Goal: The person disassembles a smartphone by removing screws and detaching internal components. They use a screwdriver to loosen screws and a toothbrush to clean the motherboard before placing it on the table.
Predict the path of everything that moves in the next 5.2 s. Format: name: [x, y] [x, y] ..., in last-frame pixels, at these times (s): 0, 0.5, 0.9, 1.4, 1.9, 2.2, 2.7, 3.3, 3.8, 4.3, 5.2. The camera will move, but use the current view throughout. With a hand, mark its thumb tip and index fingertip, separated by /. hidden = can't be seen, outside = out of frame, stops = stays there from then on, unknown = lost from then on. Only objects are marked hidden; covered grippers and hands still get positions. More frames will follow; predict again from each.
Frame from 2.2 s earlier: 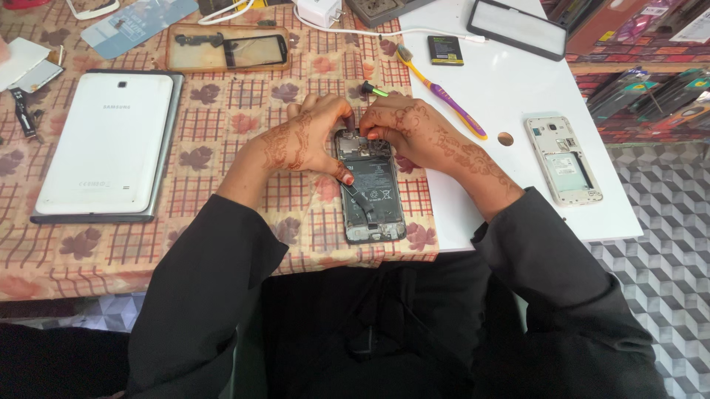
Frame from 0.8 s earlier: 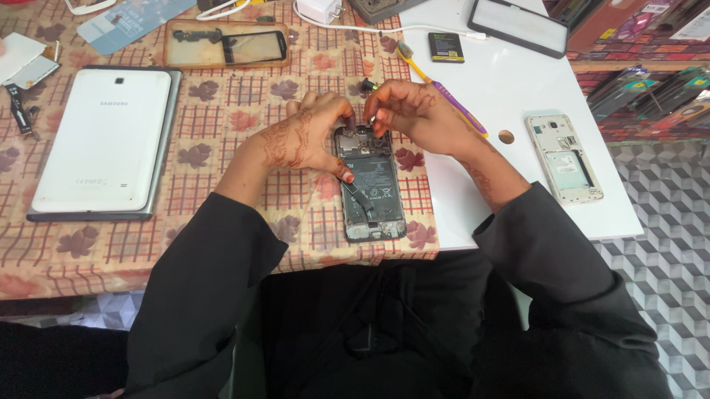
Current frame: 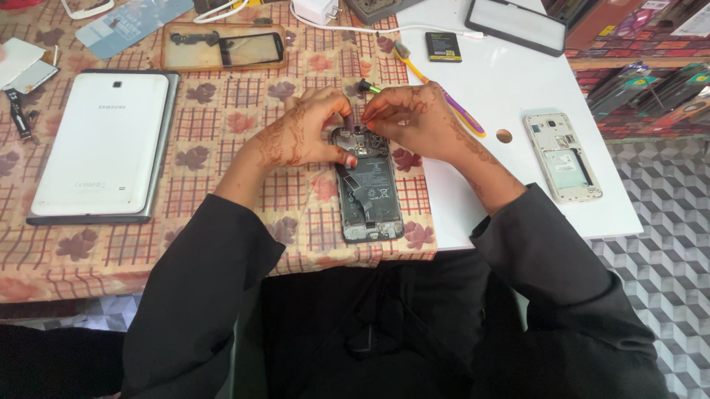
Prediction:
green and black screwdriver: [374, 90] [374, 90] [374, 90] [374, 90] [374, 90] [374, 90] [374, 90] [374, 90] [374, 90] [374, 90] [401, 92]
left hand: [353, 170]/[346, 123] [355, 140]/[351, 124] [353, 142]/[350, 127] [353, 143]/[351, 129] [347, 141]/[345, 124] [348, 138]/[347, 126] [348, 141]/[347, 125] [349, 141]/[352, 118] [350, 141]/[349, 122] [353, 150]/[345, 125] [358, 183]/[355, 130]
right hand: [373, 127]/[367, 119] [369, 131]/[368, 123] [369, 136]/[369, 124] [382, 134]/[363, 118] [390, 142]/[352, 116] [384, 153]/[353, 132] [399, 136]/[374, 99] [396, 137]/[370, 105] [397, 142]/[366, 120] [397, 139]/[368, 120] [411, 104]/[405, 77]

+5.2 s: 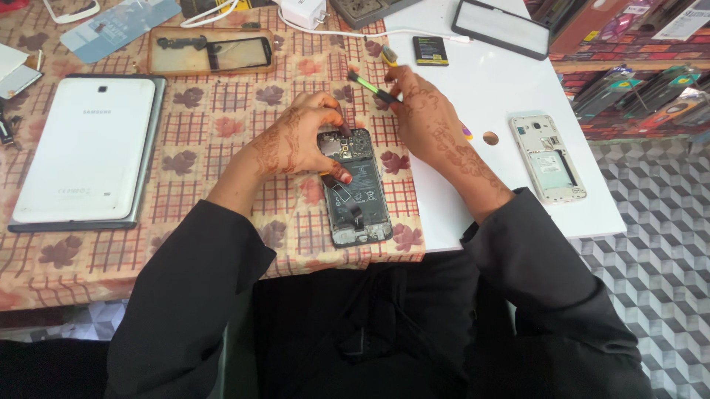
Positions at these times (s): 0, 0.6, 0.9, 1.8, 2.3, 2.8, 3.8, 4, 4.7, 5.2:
green and black screwdriver: [383, 95] [377, 75] [371, 79] [366, 85] [365, 96] [369, 86] [371, 85] [371, 84] [369, 89] [358, 95]
left hand: [346, 186]/[343, 133] [345, 184]/[343, 138] [347, 182]/[339, 121] [348, 181]/[340, 117] [349, 181]/[340, 116] [348, 184]/[334, 116] [350, 183]/[339, 119] [351, 184]/[339, 116] [351, 183]/[339, 114] [344, 190]/[337, 121]
right hand: [397, 107]/[391, 80] [380, 106]/[410, 29] [370, 105]/[398, 31] [365, 101]/[401, 42] [363, 104]/[394, 62] [368, 98]/[403, 38] [373, 96]/[413, 33] [371, 98]/[407, 34] [370, 100]/[402, 45] [361, 116]/[391, 57]

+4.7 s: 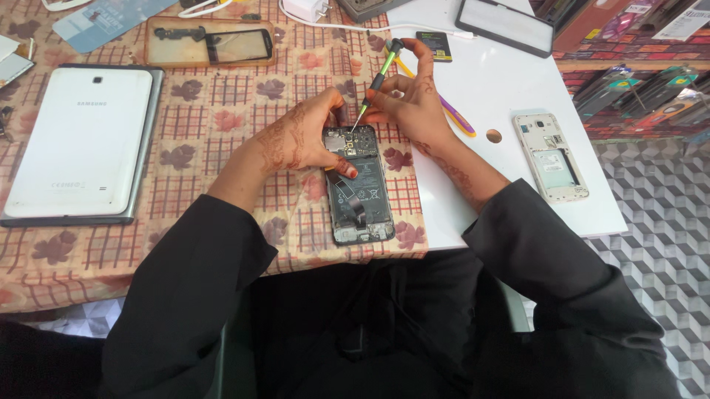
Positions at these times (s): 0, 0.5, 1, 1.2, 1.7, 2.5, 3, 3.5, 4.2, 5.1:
opened black smartphone: [358, 185] [356, 187] [354, 186] [356, 187] [358, 186] [362, 189] [363, 186] [365, 170] [362, 161] [358, 150]
green and black screwdriver: [376, 84] [371, 89] [377, 92] [378, 96] [380, 88] [395, 78] [399, 75] [416, 56] [427, 56] [419, 62]
left hand: [353, 180]/[341, 110] [346, 187]/[339, 118] [325, 187]/[330, 125] [326, 185]/[335, 124] [331, 190]/[335, 122] [332, 215]/[351, 129] [338, 201]/[346, 120] [351, 182]/[351, 79] [350, 147]/[336, 67] [343, 133]/[339, 65]
right hand: [373, 96]/[406, 41] [364, 112]/[396, 52] [375, 100]/[408, 51] [376, 103]/[404, 65] [377, 98]/[420, 48] [394, 79]/[435, 42] [394, 80]/[441, 48] [406, 63]/[466, 20] [416, 66]/[493, 27] [407, 72]/[477, 39]

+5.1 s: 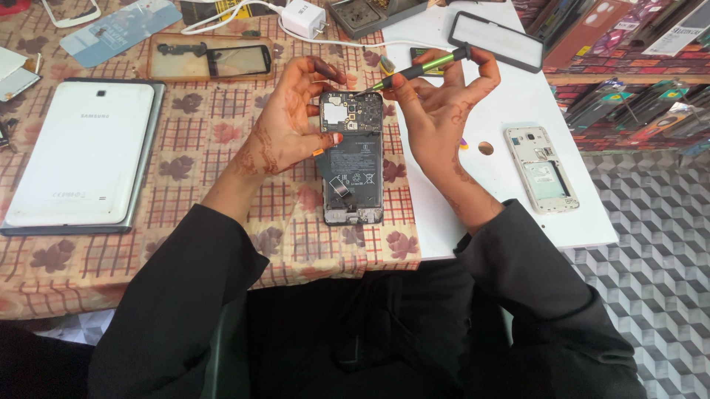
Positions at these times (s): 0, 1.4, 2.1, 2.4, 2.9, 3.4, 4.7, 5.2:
opened black smartphone: [352, 158] [355, 173] [353, 180] stops
green and black screwdriver: [412, 72] [387, 89] [397, 81] [397, 81] [397, 79] [392, 82] [375, 89] [372, 96]
left hand: [337, 141]/[332, 75] [342, 153]/[348, 89] [358, 176]/[345, 130] [358, 179]/[346, 123] [358, 186]/[335, 126] [360, 184]/[350, 146] [347, 203]/[341, 126] [347, 203]/[339, 125]
right hand: [400, 82]/[467, 50] [385, 89]/[429, 61] [395, 77]/[439, 52] [391, 80]/[435, 53] [394, 80]/[435, 54] [390, 80]/[432, 54] [370, 102]/[404, 42] [368, 101]/[400, 50]

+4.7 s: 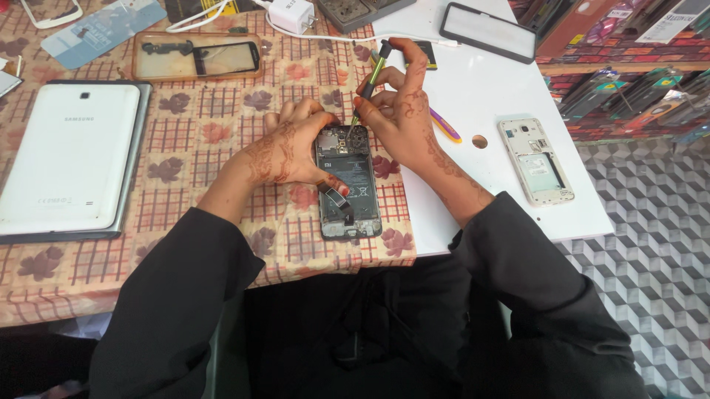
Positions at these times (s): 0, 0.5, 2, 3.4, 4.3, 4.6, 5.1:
green and black screwdriver: [367, 89] [365, 95] [363, 96] [350, 154] [341, 170] [360, 162] [373, 153]
right hand: [362, 101]/[395, 41] [361, 100]/[392, 49] [359, 101]/[395, 52] [364, 203]/[360, 180] [372, 207]/[363, 192] [390, 166]/[390, 162] [389, 154]/[407, 161]

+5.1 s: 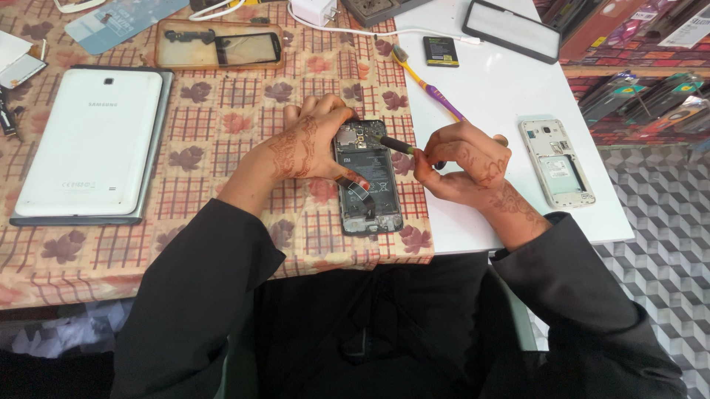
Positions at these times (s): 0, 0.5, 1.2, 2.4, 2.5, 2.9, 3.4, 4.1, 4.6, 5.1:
opened black smartphone: [367, 177] [367, 177] [367, 178] [369, 178] [369, 178] [368, 179] [377, 161] stops
green and black screwdriver: [398, 146] [387, 152] [372, 172] [426, 84] [457, 94] [456, 118] [444, 109] [441, 107] stops
left hand: [359, 196]/[352, 121] [357, 196]/[353, 121] [353, 194]/[349, 127] [355, 199]/[355, 121] [354, 199]/[356, 121] [362, 196]/[356, 110] [375, 180]/[383, 82] stops
right hand: [415, 149]/[434, 156] [391, 177]/[412, 167] [388, 216]/[377, 206] [454, 104]/[459, 92] [486, 101]/[489, 88] [503, 104]/[492, 94] [437, 109]/[466, 76] [425, 123]/[468, 91] [422, 128]/[459, 92] [423, 126]/[460, 90]

